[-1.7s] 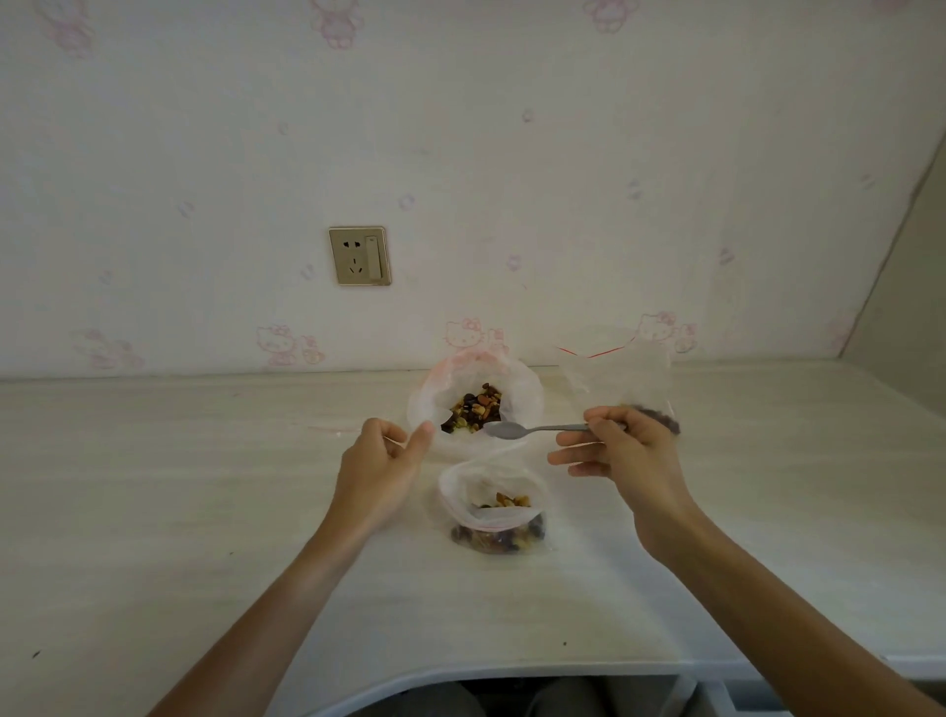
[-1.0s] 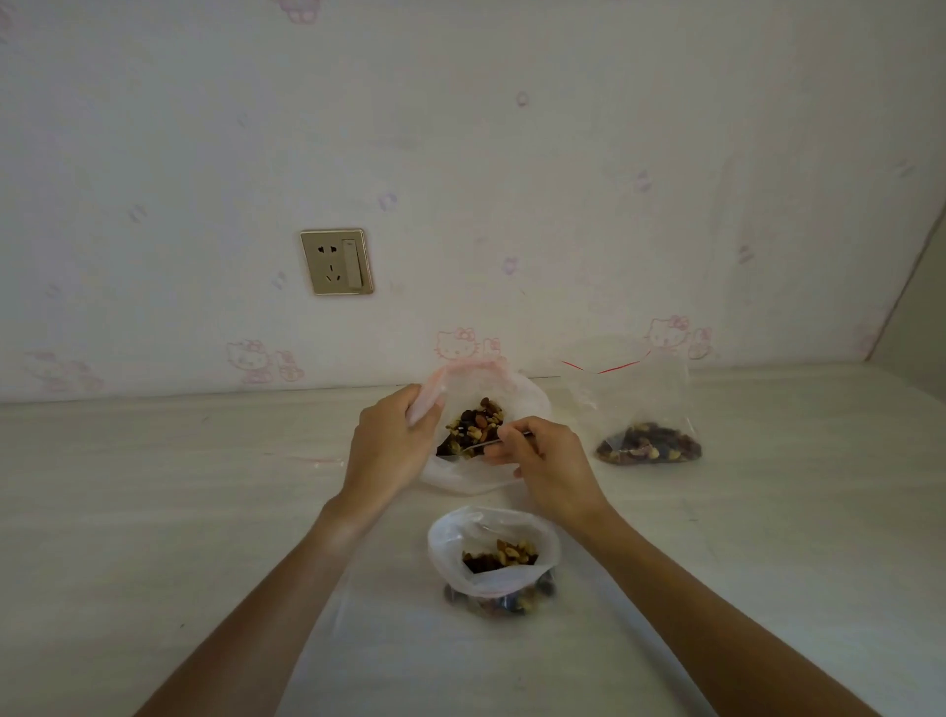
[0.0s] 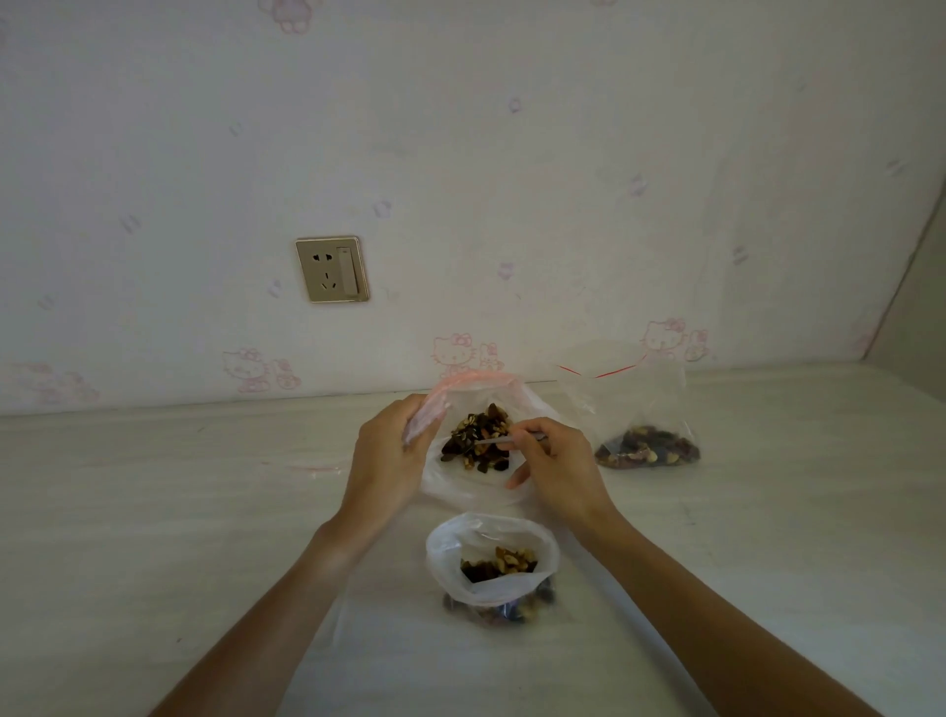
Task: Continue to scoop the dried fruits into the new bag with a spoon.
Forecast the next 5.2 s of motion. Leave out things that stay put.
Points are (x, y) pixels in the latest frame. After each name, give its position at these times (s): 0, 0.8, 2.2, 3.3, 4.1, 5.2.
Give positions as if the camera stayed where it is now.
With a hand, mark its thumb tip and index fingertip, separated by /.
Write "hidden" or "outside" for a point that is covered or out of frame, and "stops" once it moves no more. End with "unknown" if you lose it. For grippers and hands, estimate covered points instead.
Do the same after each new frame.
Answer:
metal spoon: (503, 439) (550, 450) (531, 453) (500, 448) (532, 434) (547, 517)
left hand: (444, 410)/(445, 422) (409, 445)/(380, 439) (417, 440)/(386, 464) (448, 420)/(453, 410) (421, 447)/(389, 452) (434, 516)/(441, 539)
right hand: (523, 428)/(508, 435) (604, 435)/(584, 440) (570, 435)/(556, 440) (520, 438)/(508, 444) (571, 422)/(560, 422) (602, 496)/(582, 495)

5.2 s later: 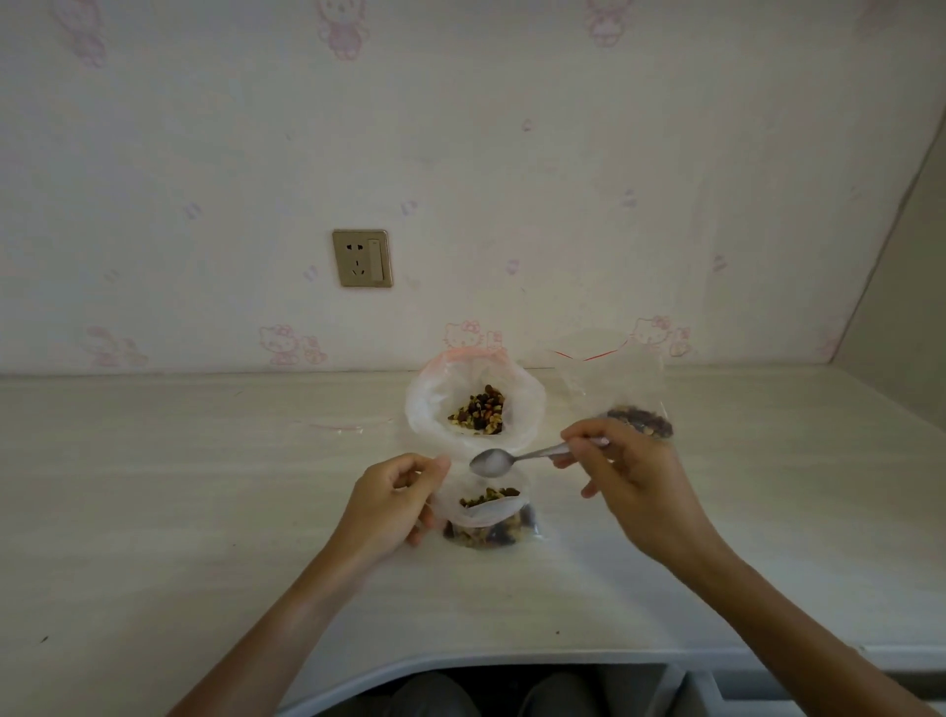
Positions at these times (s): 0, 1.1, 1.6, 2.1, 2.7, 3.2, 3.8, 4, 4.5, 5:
metal spoon: (535, 454) (510, 417) (511, 414) (506, 411) (527, 399) (542, 464) (527, 463) (540, 425) (517, 424) (508, 416)
left hand: (444, 459)/(448, 479) (455, 370)/(456, 381) (467, 364)/(470, 363) (476, 371)/(477, 359) (449, 373)/(437, 346) (456, 454)/(449, 496) (448, 456)/(451, 481) (428, 431)/(414, 468) (455, 419)/(458, 399) (473, 413)/(481, 392)
right hand: (579, 438)/(564, 438) (527, 405)/(514, 414) (523, 400)/(513, 412) (523, 405)/(514, 408) (558, 388)/(548, 388) (592, 446)/(578, 450) (573, 459)/(553, 453) (587, 419)/(575, 420) (530, 406)/(524, 418) (526, 403)/(517, 412)

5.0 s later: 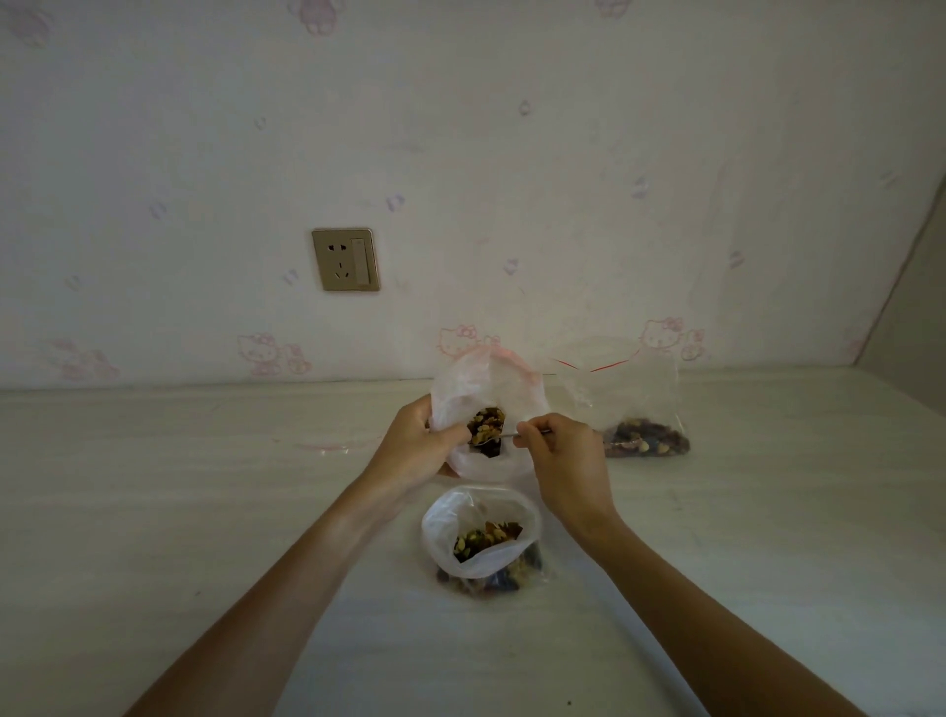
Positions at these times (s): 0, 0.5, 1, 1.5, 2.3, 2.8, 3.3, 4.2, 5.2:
metal spoon: (508, 435) (514, 433) (522, 423) (556, 457) (561, 506) (529, 439) (502, 441) (504, 433) (518, 426)
large white plastic bag of dried fruit with pink rim: (488, 415) (484, 410) (463, 416) (460, 423) (460, 423) (460, 423) (467, 427) (472, 427) (467, 418)
left hand: (469, 433)/(478, 409) (458, 407)/(467, 391) (431, 413)/(423, 401) (440, 471)/(440, 505) (443, 479)/(451, 494) (416, 405)/(359, 401) (473, 374)/(456, 387) (477, 379)/(482, 374) (471, 362)/(461, 347)
right hand: (528, 421)/(518, 429) (541, 425)/(531, 425) (552, 415)/(541, 417) (616, 444)/(600, 443) (606, 500)/(590, 492) (565, 423)/(553, 429) (516, 426)/(506, 440) (519, 424)/(503, 431) (544, 415)/(535, 417)

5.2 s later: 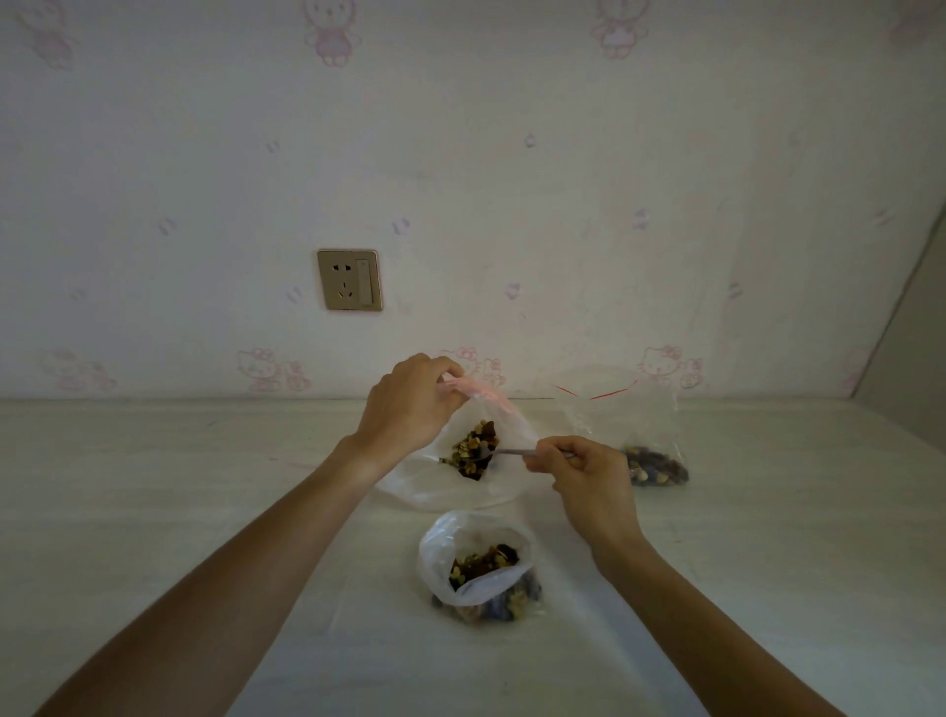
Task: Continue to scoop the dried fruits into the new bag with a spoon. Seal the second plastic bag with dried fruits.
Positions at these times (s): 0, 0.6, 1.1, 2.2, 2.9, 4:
metal spoon: (517, 452) (546, 524) (538, 554) (504, 495) stops
large white plastic bag of dried fruit with pink rim: (466, 442) (447, 529) stops
left hand: (471, 386)/(462, 370) (448, 512)/(440, 538) (432, 519)/(440, 539) (454, 536)/(460, 558) (454, 532)/(454, 551) (451, 530)/(455, 534)
right hand: (543, 442)/(535, 444) (594, 501)/(582, 502) (572, 545)/(556, 532) (517, 538)/(513, 572) (530, 536)/(520, 559) (535, 527)/(510, 528)

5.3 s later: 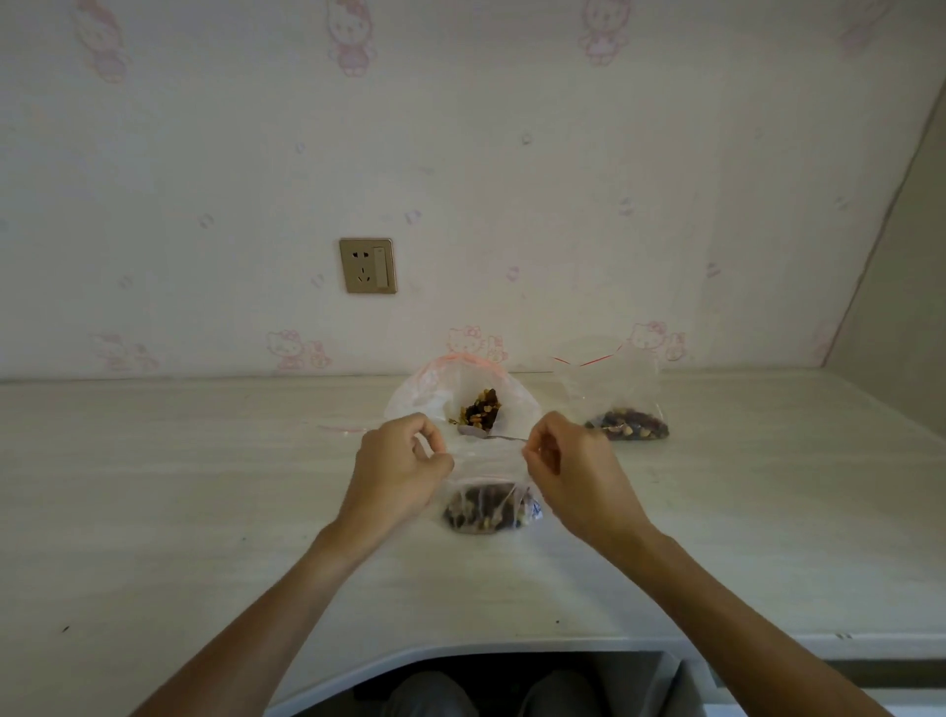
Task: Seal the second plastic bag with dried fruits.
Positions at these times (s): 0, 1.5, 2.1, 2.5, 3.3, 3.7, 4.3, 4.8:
clear zip bag with dried fruit: (489, 489) (492, 480) (492, 468) (493, 469) (493, 461) (494, 469) (491, 474) (490, 478)
left hand: (437, 457)/(440, 455) (437, 430)/(445, 432) (444, 429)/(433, 422) (451, 416)/(432, 422) (457, 387)/(459, 373) (505, 440)/(504, 411) (505, 398)/(500, 399) (487, 419)/(451, 424)
right hand: (533, 451)/(536, 458) (542, 431)/(544, 432) (533, 423)/(542, 426) (527, 417)/(553, 425) (537, 391)/(527, 382) (549, 416)/(532, 406) (506, 392)/(498, 399) (511, 403)/(526, 403)

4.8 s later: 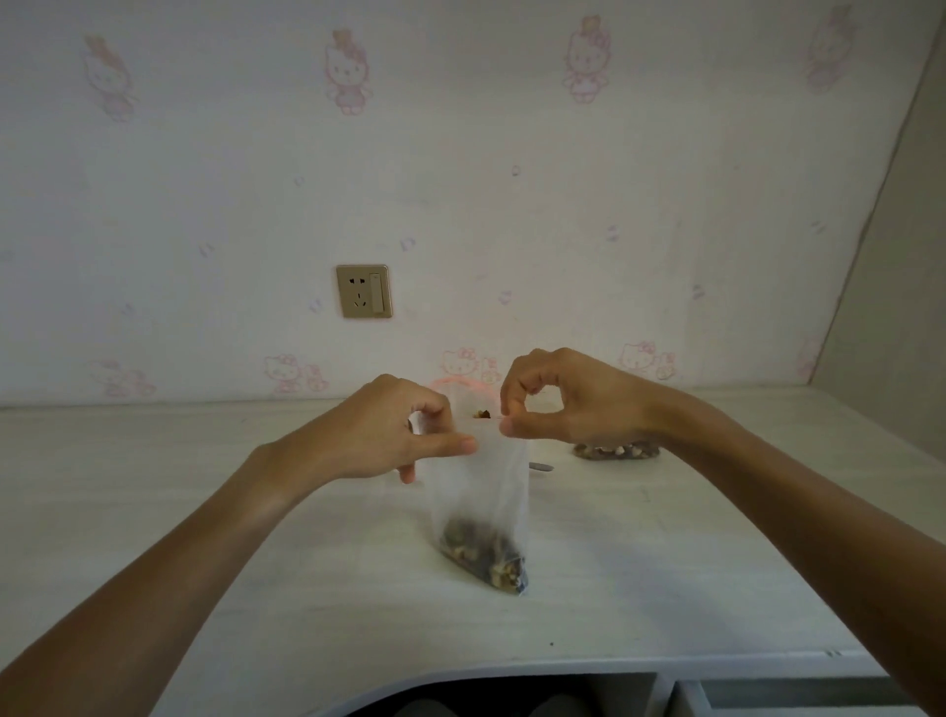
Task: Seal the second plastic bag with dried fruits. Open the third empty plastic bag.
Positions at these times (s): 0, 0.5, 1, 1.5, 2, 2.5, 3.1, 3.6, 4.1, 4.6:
clear zip bag with dried fruit: (482, 501) (489, 489) (485, 474) (472, 474) (494, 469) (616, 428) (609, 400) stops
empty clear zip bag: (306, 504) (306, 504) (306, 504) (306, 504) (306, 504) (306, 504) (306, 504) (306, 504) (306, 510) (299, 470)
left hand: (479, 442)/(445, 447) (460, 435)/(431, 428) (450, 436)/(425, 422) (454, 472)/(419, 409) (483, 479)/(461, 488) (555, 541)/(556, 524) (553, 535)/(556, 530) (423, 484)/(424, 484) (309, 471)/(291, 485) (263, 415)/(261, 417)
right hand: (502, 426)/(517, 427) (520, 431)/(532, 424) (536, 420)/(539, 417) (518, 441)/(536, 412) (501, 496)/(497, 497) (642, 441)/(634, 455) (641, 411)/(654, 402) (493, 532)/(485, 522) (475, 554)/(470, 552) (446, 516)/(453, 485)

